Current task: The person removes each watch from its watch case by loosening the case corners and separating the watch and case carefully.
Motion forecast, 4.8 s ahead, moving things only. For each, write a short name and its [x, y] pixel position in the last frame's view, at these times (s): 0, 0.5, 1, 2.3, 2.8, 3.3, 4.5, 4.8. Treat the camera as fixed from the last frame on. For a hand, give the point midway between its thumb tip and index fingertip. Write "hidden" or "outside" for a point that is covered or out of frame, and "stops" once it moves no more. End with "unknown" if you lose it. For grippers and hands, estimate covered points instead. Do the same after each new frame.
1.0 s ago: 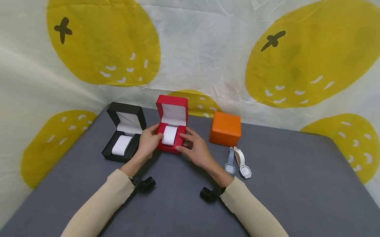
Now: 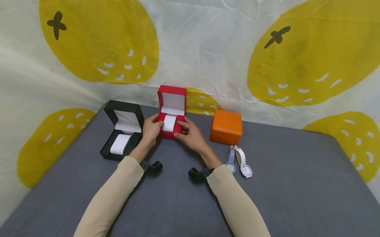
left hand: [163, 117] [164, 116] [166, 115] [209, 115] [212, 120] [215, 123] [218, 125] [215, 124]
right hand: [180, 128] [180, 126] [185, 128] [248, 120] [245, 123] [243, 124] [240, 124] [238, 123]

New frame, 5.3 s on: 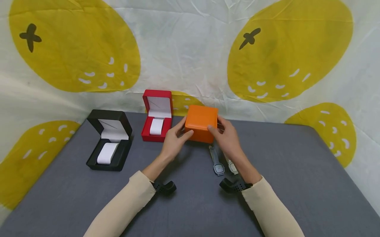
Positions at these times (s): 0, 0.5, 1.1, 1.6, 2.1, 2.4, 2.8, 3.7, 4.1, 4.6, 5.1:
orange watch box: [201, 124] [186, 134] [171, 152] [168, 161] [167, 162] [167, 162] [168, 160] stops
left hand: [193, 123] [177, 137] [161, 157] [157, 165] [155, 166] [155, 166] [156, 164] [160, 158] stops
right hand: [215, 120] [198, 134] [186, 153] [182, 164] [182, 165] [183, 164] [183, 163] [181, 160] stops

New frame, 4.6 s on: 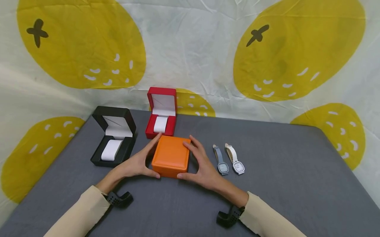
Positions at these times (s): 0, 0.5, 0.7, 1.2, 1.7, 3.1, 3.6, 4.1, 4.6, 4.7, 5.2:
orange watch box: [171, 156] [171, 156] [171, 157] [171, 156] [172, 155] [172, 152] [173, 148] stops
right hand: [184, 160] [184, 159] [184, 158] [185, 151] [187, 139] [186, 138] [189, 126] [190, 121] [191, 125] [191, 126] [194, 132]

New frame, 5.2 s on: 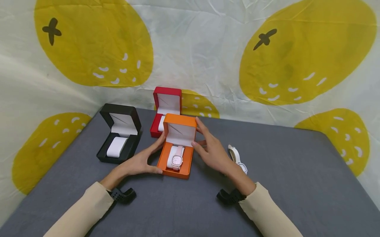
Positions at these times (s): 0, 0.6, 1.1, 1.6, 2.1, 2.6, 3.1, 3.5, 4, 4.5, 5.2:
pink wristwatch: [177, 160] [177, 160] [177, 160] [177, 160] [177, 160] [177, 160] [177, 158] [177, 158] [177, 157] [178, 157] [176, 152]
left hand: [167, 152] [166, 153] [166, 152] [173, 153] [178, 156] [178, 157] [177, 156] [178, 155] [177, 155] [177, 155] [176, 150]
right hand: [198, 132] [198, 146] [193, 169] [192, 169] [188, 166] stops

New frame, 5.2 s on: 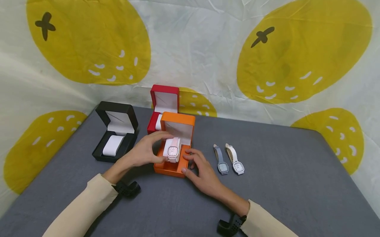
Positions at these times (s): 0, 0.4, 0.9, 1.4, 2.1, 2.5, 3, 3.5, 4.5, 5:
pink wristwatch: [173, 151] [169, 146] [173, 148] [180, 150] [190, 157] [203, 163] [210, 167] [216, 169] [218, 172] [219, 172]
white watch cushion: [170, 149] [167, 145] [170, 146] [177, 148] [187, 155] [199, 160] [206, 163] [211, 165] stops
left hand: [174, 148] [171, 144] [174, 145] [180, 147] [190, 154] [202, 159] [209, 163] [214, 165] stops
right hand: [186, 165] [186, 165] [186, 164] [187, 165] [209, 160] [212, 163] [213, 164] [216, 166] stops

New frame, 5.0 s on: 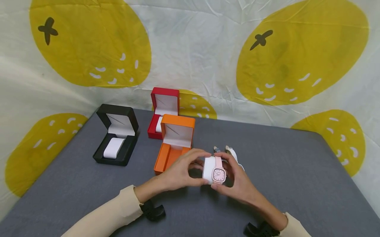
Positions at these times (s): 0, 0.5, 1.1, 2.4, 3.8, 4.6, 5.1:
pink wristwatch: [219, 174] [219, 173] [220, 172] [240, 159] [250, 161] stops
white watch cushion: [211, 170] [211, 169] [210, 167] [201, 160] [188, 151] [176, 152] [172, 152]
left hand: [214, 170] [213, 169] [211, 166] [203, 158] [189, 149] [177, 150] [174, 150]
right hand: [218, 170] [219, 169] [220, 168] [240, 156] [250, 159] [249, 161] [241, 155]

